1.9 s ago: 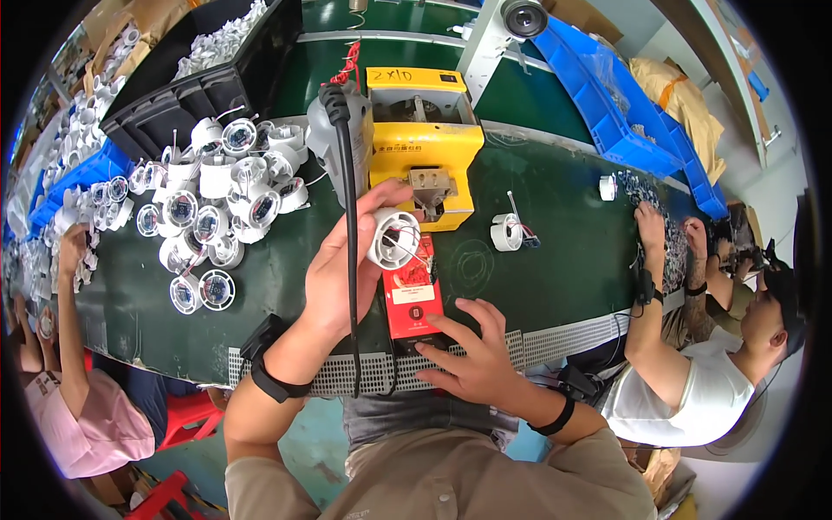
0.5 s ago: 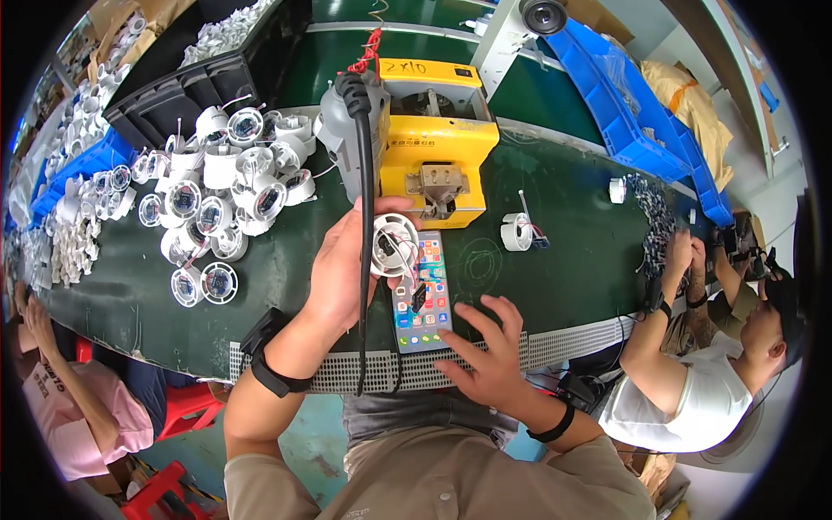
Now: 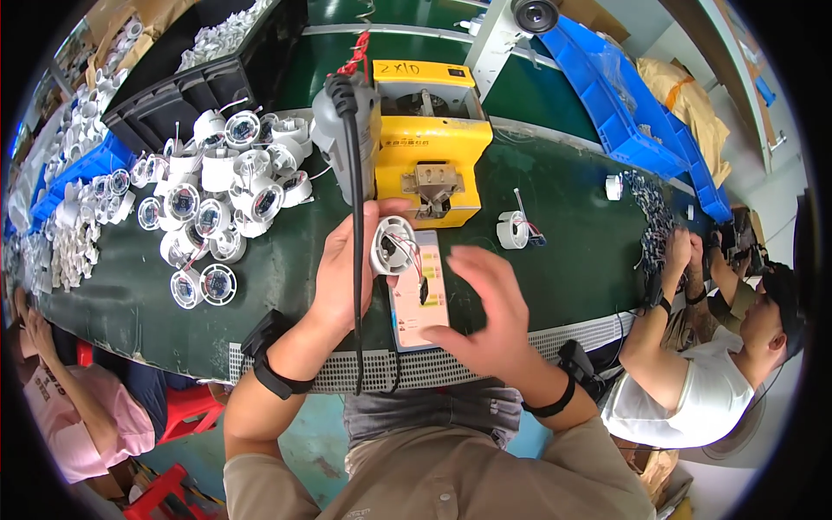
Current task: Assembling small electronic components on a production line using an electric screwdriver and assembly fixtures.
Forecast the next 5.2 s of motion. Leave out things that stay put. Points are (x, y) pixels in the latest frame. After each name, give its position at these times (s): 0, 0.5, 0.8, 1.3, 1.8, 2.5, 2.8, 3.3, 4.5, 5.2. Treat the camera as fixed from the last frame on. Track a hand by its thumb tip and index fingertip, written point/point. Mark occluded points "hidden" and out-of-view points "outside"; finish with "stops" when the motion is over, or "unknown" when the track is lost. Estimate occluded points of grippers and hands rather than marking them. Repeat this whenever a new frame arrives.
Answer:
white round housing with wired circuit board: (393, 246) (394, 234) (391, 230) (405, 244) (407, 251) (403, 241) (401, 237) (387, 226) (403, 231) (376, 250)
gray electric screwdriver: (345, 135) (345, 135) (345, 135) (345, 135) (345, 135) (345, 135) (345, 135) (345, 135) (345, 135) (545, 135)
left hand: (366, 203)/(408, 208) (362, 208)/(395, 185) (366, 212)/(384, 179) (386, 225)/(419, 197) (423, 246)/(419, 215) (398, 228)/(407, 206) (396, 226)/(408, 202) (382, 218)/(394, 190) (399, 238)/(400, 204) (376, 244)/(389, 223)
right hand: (430, 323)/(449, 266) (436, 245)/(429, 229) (437, 243)/(435, 221) (421, 261)/(421, 242) (431, 259)/(434, 239) (424, 374)/(424, 342) (425, 373)/(425, 339) (428, 313)/(433, 266) (418, 237)/(414, 200) (503, 141)/(515, 83)

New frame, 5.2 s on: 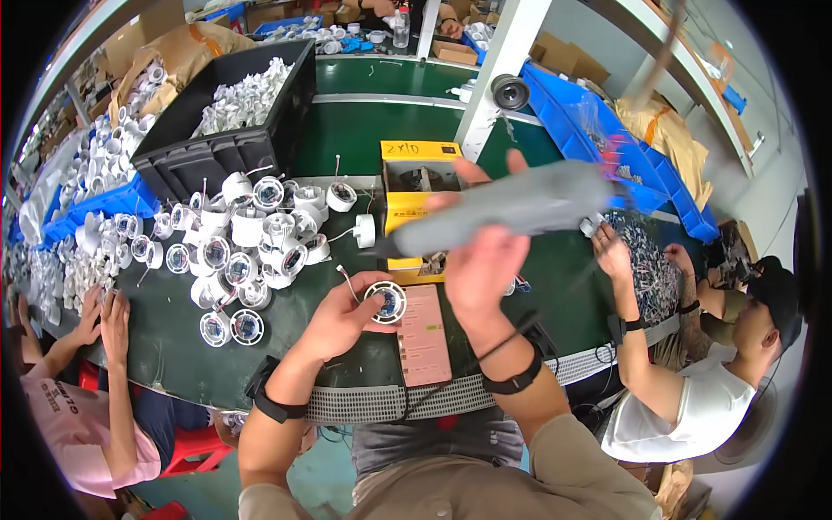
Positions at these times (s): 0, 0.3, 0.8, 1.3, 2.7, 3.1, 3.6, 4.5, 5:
white round housing with wired circuit board: (385, 302) (368, 302) (369, 303) (370, 303) (372, 299) (371, 299) (365, 298) (312, 281) (312, 281)
gray electric screwdriver: (507, 208) (526, 207) (512, 206) (515, 211) (424, 236) (425, 240) (421, 248) (413, 228) (419, 232)
left hand: (385, 296)/(395, 279) (367, 298)/(373, 283) (366, 298)/(372, 286) (368, 298)/(372, 285) (368, 293)/(374, 284) (368, 292)/(373, 283) (361, 292)/(366, 282) (397, 298)/(389, 277) (399, 299)/(387, 285)
right hand: (480, 213)/(491, 164) (495, 201)/(492, 185) (473, 198)/(473, 184) (479, 203)/(479, 191) (387, 246)/(388, 231) (386, 248)/(389, 231) (386, 259)/(387, 236) (427, 410)/(431, 379) (426, 394)/(433, 360)

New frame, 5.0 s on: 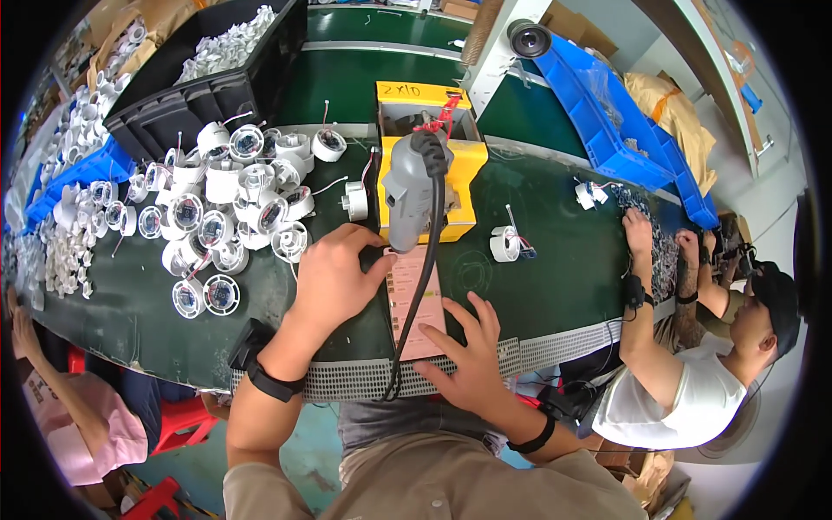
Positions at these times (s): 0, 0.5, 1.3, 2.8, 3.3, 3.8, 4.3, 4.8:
right hand: (417, 368)/(426, 330) (409, 366)/(418, 332) (420, 362)/(431, 326) (408, 366)/(419, 330) (413, 360)/(428, 327) (418, 361)/(430, 335) (417, 368)/(426, 340) (395, 353)/(403, 316)

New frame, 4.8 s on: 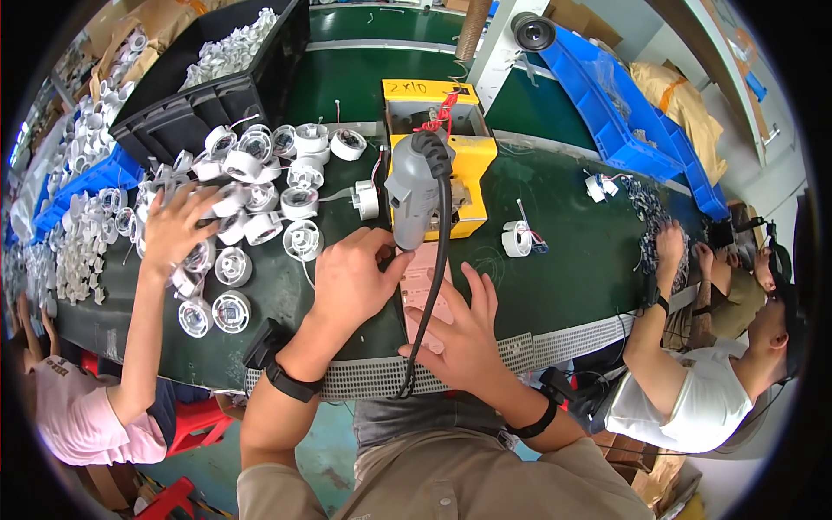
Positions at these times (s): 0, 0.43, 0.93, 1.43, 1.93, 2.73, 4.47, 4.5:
gray electric screwdriver: (417, 186) (416, 188) (407, 189) (406, 188) (406, 188) (405, 189) stops
right hand: (409, 350)/(416, 313) (420, 350)/(428, 311) (421, 347)/(436, 307) (428, 349)/(438, 312) unknown

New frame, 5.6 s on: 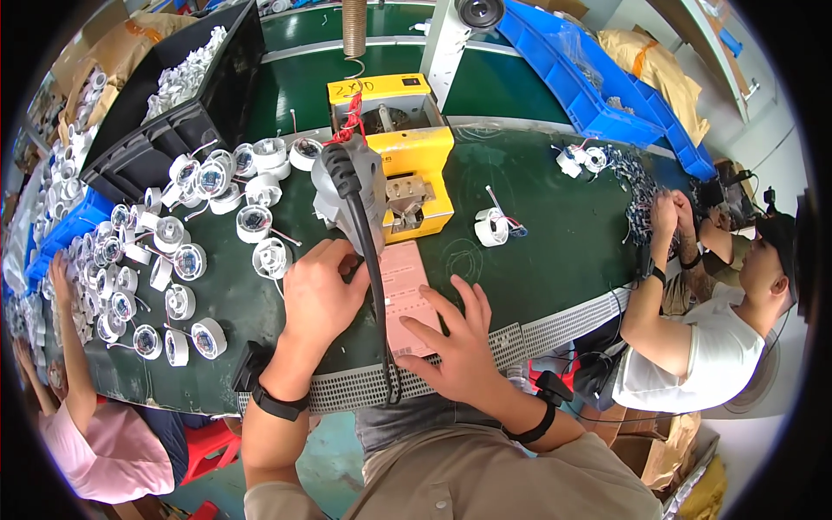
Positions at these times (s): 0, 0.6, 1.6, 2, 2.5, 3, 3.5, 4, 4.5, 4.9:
gray electric screwdriver: (351, 195) (350, 193) (351, 191) (352, 190) (360, 189) (363, 188) (364, 187) (371, 187) (367, 188) (358, 189)

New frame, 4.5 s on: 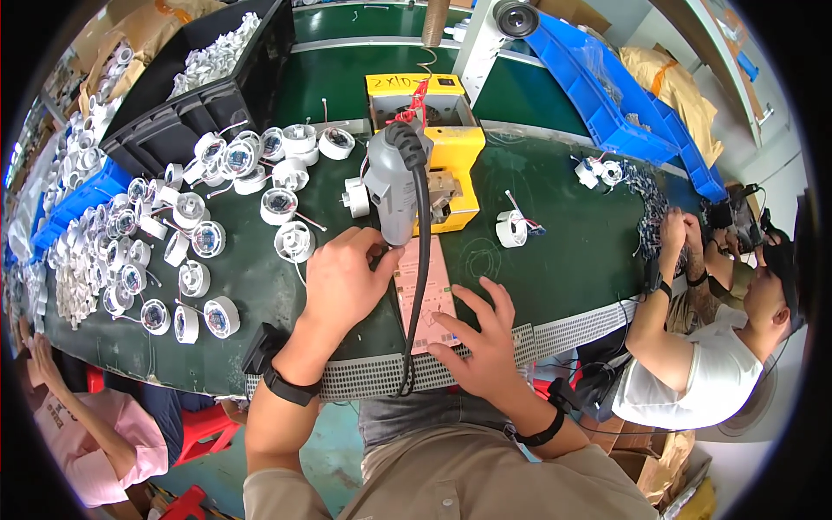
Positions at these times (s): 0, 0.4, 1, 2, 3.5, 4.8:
right hand: (434, 346)/(439, 320) (431, 342)/(441, 314) (442, 335)/(454, 307) (410, 364)/(416, 328) (433, 355)/(438, 326) (431, 357)/(443, 313)

